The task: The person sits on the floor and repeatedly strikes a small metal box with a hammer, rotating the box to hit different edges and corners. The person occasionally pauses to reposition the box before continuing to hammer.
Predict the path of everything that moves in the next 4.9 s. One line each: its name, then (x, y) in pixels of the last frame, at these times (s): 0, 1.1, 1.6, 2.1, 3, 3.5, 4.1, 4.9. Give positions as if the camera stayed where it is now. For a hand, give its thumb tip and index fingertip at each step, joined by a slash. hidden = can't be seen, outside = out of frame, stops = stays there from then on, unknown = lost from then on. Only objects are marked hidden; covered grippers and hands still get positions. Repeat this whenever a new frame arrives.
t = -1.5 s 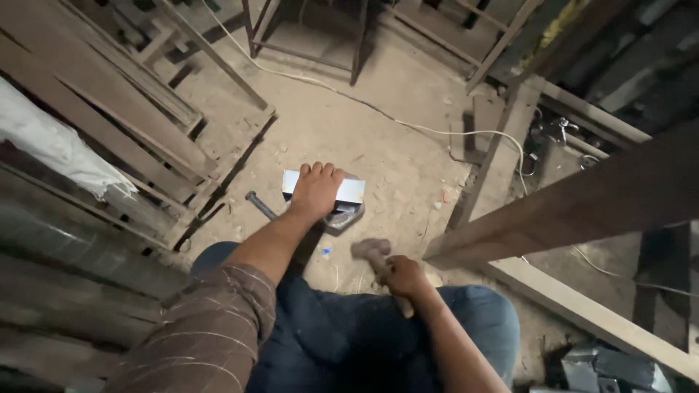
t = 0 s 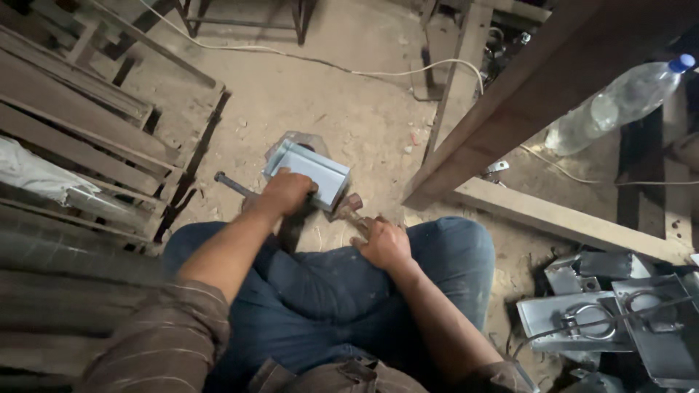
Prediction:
small silver metal box: (308, 174) (285, 157) (283, 157) (283, 155) (300, 153) (264, 145) stops
hammer with wooden handle: (356, 219) (355, 221) (375, 158) (359, 174) (365, 231) (363, 235) (346, 212) (302, 156)
left hand: (303, 193)/(317, 190) (302, 147)/(296, 146) (299, 146)/(294, 148) (301, 143)/(296, 141) (293, 171)/(300, 138) (289, 170)/(279, 173) (291, 174)/(283, 179) (285, 176)/(282, 177)
right hand: (352, 240)/(363, 219) (349, 229)/(360, 220) (378, 174)/(369, 183) (358, 178)/(361, 198) (353, 234)/(357, 241) (351, 241)/(356, 247) (344, 210)/(347, 234) (293, 166)/(309, 179)

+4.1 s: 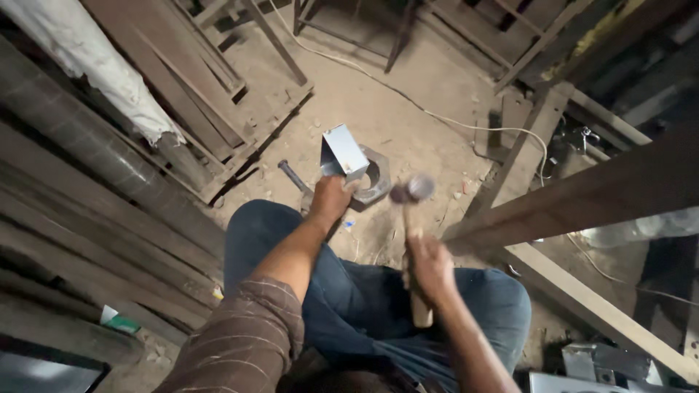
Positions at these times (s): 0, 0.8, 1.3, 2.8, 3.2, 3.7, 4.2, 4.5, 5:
small silver metal box: (343, 153) (343, 155) (341, 152) (363, 189) (363, 189) (379, 168) (379, 172) (377, 171) (385, 144)
hammer with wooden handle: (415, 235) (402, 173) (407, 278) (406, 273) (406, 272) (409, 269) (444, 193) (423, 264) (418, 263)
left hand: (358, 184)/(347, 185) (352, 184)/(348, 184) (356, 183)/(349, 177) (345, 168)/(350, 176) (347, 168)/(353, 175) (366, 142)/(370, 156) (364, 145)/(369, 154) (370, 150)/(365, 158) (386, 140)/(370, 123)
right hand: (415, 232)/(409, 255) (392, 180)/(397, 195) (394, 274)/(399, 290) (393, 272)/(395, 282) (392, 272)/(395, 282) (399, 267)/(397, 284) (437, 194)/(430, 207) (414, 254)/(412, 269) (405, 265)/(405, 274)

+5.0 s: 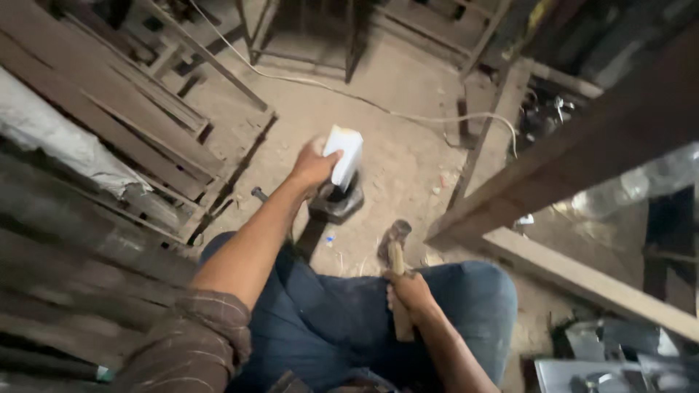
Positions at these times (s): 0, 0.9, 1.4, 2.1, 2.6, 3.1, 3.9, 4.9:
small silver metal box: (342, 156) (339, 164) (336, 166) (328, 171) (328, 166) (328, 161) (355, 218) (354, 212)
hammer with wooden handle: (398, 269) (398, 262) (397, 206) (380, 217) (368, 218) (388, 256) (377, 271) (377, 269)
left hand: (341, 152)/(324, 139) (355, 200)/(348, 199) (350, 207)/(350, 200) (344, 209)/(348, 196) (347, 208)/(345, 207) (353, 196)/(347, 194) (367, 239)/(369, 238) (365, 229)/(367, 227)
right hand: (384, 273)/(387, 281) (393, 261)/(392, 279) (394, 209)/(392, 212) (374, 218)/(382, 228) (361, 230)/(372, 246) (380, 267)/(380, 270) (367, 272)/(370, 279) (368, 268)/(368, 275)

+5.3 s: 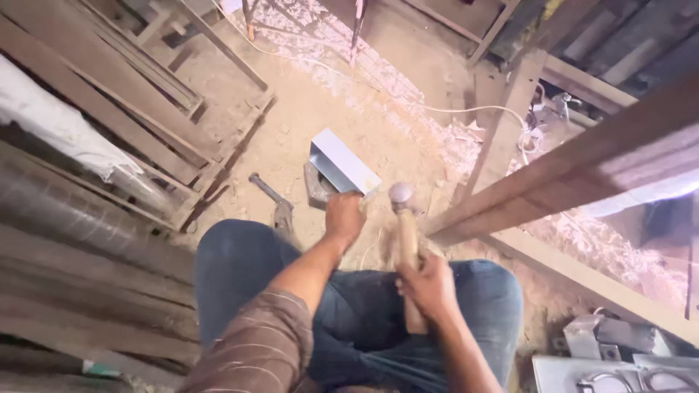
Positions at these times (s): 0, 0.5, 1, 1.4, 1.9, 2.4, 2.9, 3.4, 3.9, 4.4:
small silver metal box: (343, 165) (332, 157) (334, 162) (331, 165) (335, 166) (316, 174) (321, 172) (344, 180) (374, 204) (399, 225)
hammer with wooden handle: (407, 242) (387, 193) (392, 207) (384, 251) (376, 253) (391, 229) (382, 208) (371, 250) (374, 275) (377, 269)
left hand: (361, 205)/(365, 196) (354, 195)/(357, 186) (357, 198)/(354, 197) (351, 215)/(341, 195) (320, 148)/(324, 148) (344, 170)/(342, 172) (341, 163)/(344, 153) (324, 146)/(331, 147) (342, 160)/(355, 163) (370, 226)/(356, 189)
right hand: (398, 262)/(401, 262) (388, 215)/(387, 211) (388, 209)/(392, 233) (378, 257)/(377, 264) (371, 256)/(369, 265) (387, 240)/(382, 248) (380, 218)/(373, 230) (368, 260)/(381, 256) (399, 241)/(372, 238) (426, 265)/(398, 239)

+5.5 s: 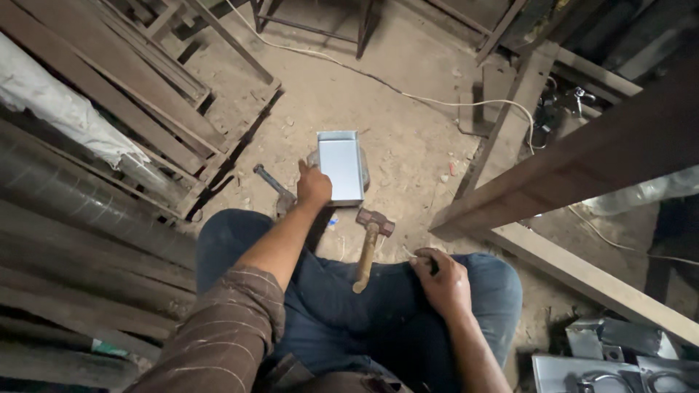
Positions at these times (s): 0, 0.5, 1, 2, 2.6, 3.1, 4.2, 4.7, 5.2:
left hand: (322, 176)/(318, 168) (326, 194)/(321, 180) (325, 190)/(323, 187) (328, 194)/(321, 190) (327, 195)/(320, 188) (328, 195)/(319, 189) (328, 194)/(321, 191) stops

